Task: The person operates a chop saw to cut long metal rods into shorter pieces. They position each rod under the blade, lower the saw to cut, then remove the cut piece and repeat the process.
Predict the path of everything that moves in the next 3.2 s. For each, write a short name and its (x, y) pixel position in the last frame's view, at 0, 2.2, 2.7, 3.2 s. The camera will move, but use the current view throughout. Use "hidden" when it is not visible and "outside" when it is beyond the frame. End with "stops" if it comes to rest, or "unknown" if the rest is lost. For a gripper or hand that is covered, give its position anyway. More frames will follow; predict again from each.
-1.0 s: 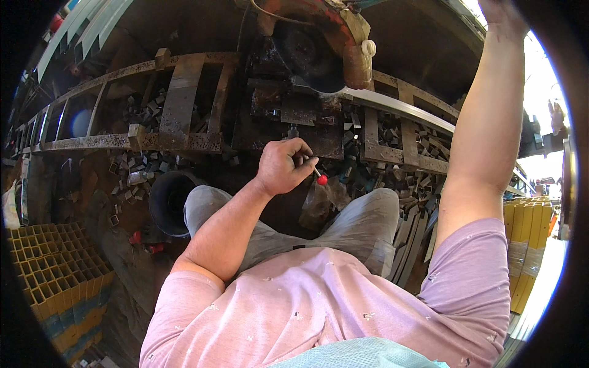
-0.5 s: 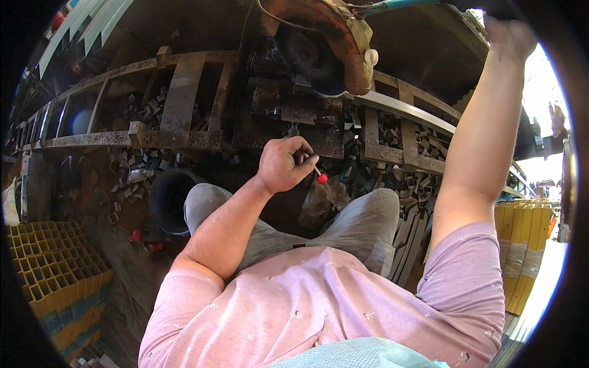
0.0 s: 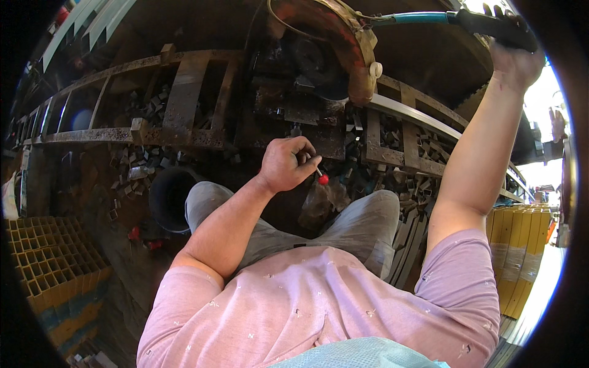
chop saw head with orange guard and teal handle: (341, 48) hidden hidden (354, 40)

